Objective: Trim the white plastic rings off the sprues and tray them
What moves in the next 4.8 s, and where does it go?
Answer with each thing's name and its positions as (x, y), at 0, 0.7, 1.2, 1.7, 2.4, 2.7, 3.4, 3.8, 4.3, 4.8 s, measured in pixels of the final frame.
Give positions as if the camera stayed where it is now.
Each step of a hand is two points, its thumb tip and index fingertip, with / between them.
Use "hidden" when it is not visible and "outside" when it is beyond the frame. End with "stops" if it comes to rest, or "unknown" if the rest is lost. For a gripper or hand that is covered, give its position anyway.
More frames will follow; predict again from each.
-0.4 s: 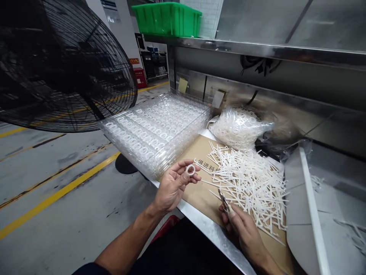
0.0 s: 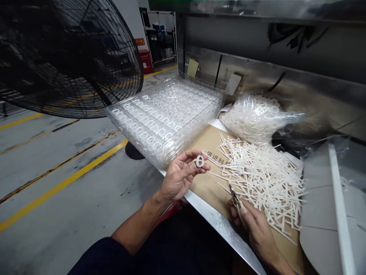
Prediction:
metal cutters with cream handles: (236, 201) (237, 204) hidden hidden (218, 225) (213, 228) (212, 221) (213, 219) (214, 215) (216, 219)
white plastic ring: (200, 161) (175, 162) (169, 108) hidden hidden hidden hidden hidden hidden hidden
white plastic sprue: hidden hidden hidden hidden hidden (346, 222) (346, 222) (346, 222) outside (296, 172)
left hand: (200, 163)/(201, 155) (172, 164)/(177, 151) (168, 112)/(168, 110) (187, 121)/(187, 124) (218, 187)/(228, 183) (236, 190)/(241, 188) (240, 171)/(242, 166) outside/(365, 211) outside/(357, 217) (285, 170)/(272, 168)

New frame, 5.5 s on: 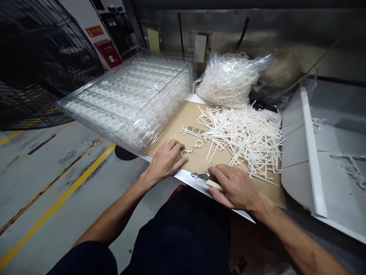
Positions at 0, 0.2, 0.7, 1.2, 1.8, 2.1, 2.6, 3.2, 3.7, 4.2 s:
metal cutters with cream handles: (207, 180) (209, 177) (218, 166) (218, 165) (218, 165) (219, 165) (219, 166) (217, 166) stops
white plastic sprue: (192, 148) (195, 145) (208, 149) (212, 151) (212, 151) (212, 150) (217, 150) hidden hidden hidden
white plastic ring: (185, 154) (187, 150) (199, 152) (200, 153) (201, 154) (201, 154) (202, 154) (200, 153) (200, 152) (195, 149)
left hand: (186, 157)/(185, 151) (188, 154)/(188, 150) (202, 155)/(201, 147) (203, 156)/(203, 148) (204, 159)/(205, 149) (204, 158)/(205, 149) (205, 158)/(206, 149) (205, 159)/(202, 147) (203, 159)/(201, 146) (198, 155)/(197, 144)
right hand: (211, 185)/(210, 175) (212, 181)/(210, 172) (220, 170)/(215, 170) (220, 169)/(216, 173) (220, 169)/(218, 176) (220, 168)/(216, 174) (220, 169)/(221, 180) (219, 170)/(227, 182) (218, 170)/(224, 182) (218, 170)/(221, 181)

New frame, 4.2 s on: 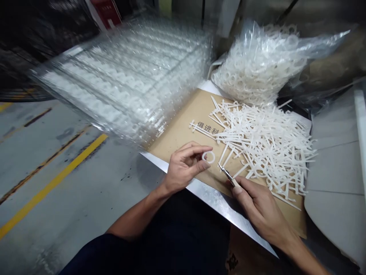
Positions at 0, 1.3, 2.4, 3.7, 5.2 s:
metal cutters with cream handles: (230, 177) hidden (207, 200) (237, 179) (233, 181)
white plastic sprue: hidden hidden (276, 160) (225, 157) (235, 161)
white plastic ring: (209, 157) (145, 56) hidden hidden hidden
white plastic ring: hidden hidden hidden (210, 158) (216, 164)
left hand: (213, 166)/(213, 151) (149, 65)/(154, 60) (266, 160)/(254, 154) (216, 166)/(215, 151) (220, 173)/(217, 156)

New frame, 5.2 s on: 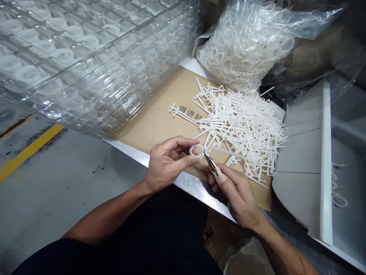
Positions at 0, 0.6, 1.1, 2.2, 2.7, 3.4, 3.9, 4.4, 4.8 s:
metal cutters with cream handles: (213, 167) (213, 166) (213, 162) (211, 166) (206, 170) (199, 177) (186, 182) (192, 179) (192, 181)
white plastic ring: (196, 151) (196, 151) (195, 149) hidden outside hidden hidden hidden hidden
white plastic sprue: (303, 154) (303, 154) (303, 154) (303, 154) (303, 154) (303, 154) (303, 154) (320, 169) (365, 102)

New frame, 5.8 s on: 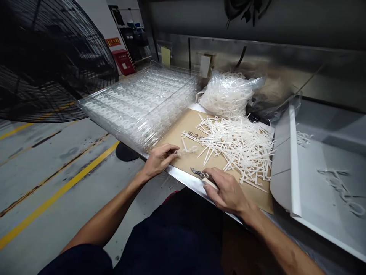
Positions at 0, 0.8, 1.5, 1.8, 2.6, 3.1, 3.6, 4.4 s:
metal cutters with cream handles: (205, 179) (212, 169) (212, 168) (212, 171) (211, 172) stops
white plastic sprue: (186, 150) (206, 152) (208, 154) (208, 157) (206, 159) (203, 163) (202, 154) (206, 154)
white plastic ring: (178, 153) (196, 155) (198, 157) (196, 159) (194, 161) (192, 159) (191, 155) (195, 157)
white plastic ring: (194, 149) (214, 148) (216, 150) (216, 153) (216, 155) (214, 166) (211, 149) (214, 150)
left hand: (178, 155)/(181, 149) (197, 158)/(197, 148) (197, 159)/(199, 151) (192, 152)/(195, 158) (191, 155)/(199, 164) (194, 163)/(195, 154) (194, 162)/(190, 150) (197, 162)/(193, 152)
right hand: (207, 184)/(203, 176) (212, 172)/(209, 176) (213, 172)/(209, 176) (212, 174)/(208, 169) (209, 177)/(213, 164) (208, 177)/(211, 161) (211, 178)/(206, 167) (210, 174)/(204, 174)

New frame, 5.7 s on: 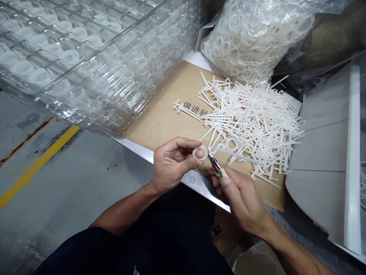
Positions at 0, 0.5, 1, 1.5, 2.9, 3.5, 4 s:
metal cutters with cream handles: (217, 168) (215, 165) (214, 166) (213, 165) (190, 195) (207, 192) (218, 167)
white plastic sprue: (217, 149) hidden hidden hidden hidden (238, 135) (219, 141)
white plastic ring: (200, 153) (198, 148) (192, 149) hidden hidden hidden hidden
white plastic ring: (231, 145) hidden hidden hidden hidden (222, 127) (200, 142)
left hand: (204, 162)/(198, 144) (199, 154)/(197, 139) (189, 150)/(192, 140) unknown
right hand: (220, 174)/(211, 182) (218, 170)/(212, 183) (218, 172)/(210, 182) (215, 173)/(208, 180) (197, 205)/(197, 195) (208, 200)/(202, 190) (221, 176)/(208, 169)

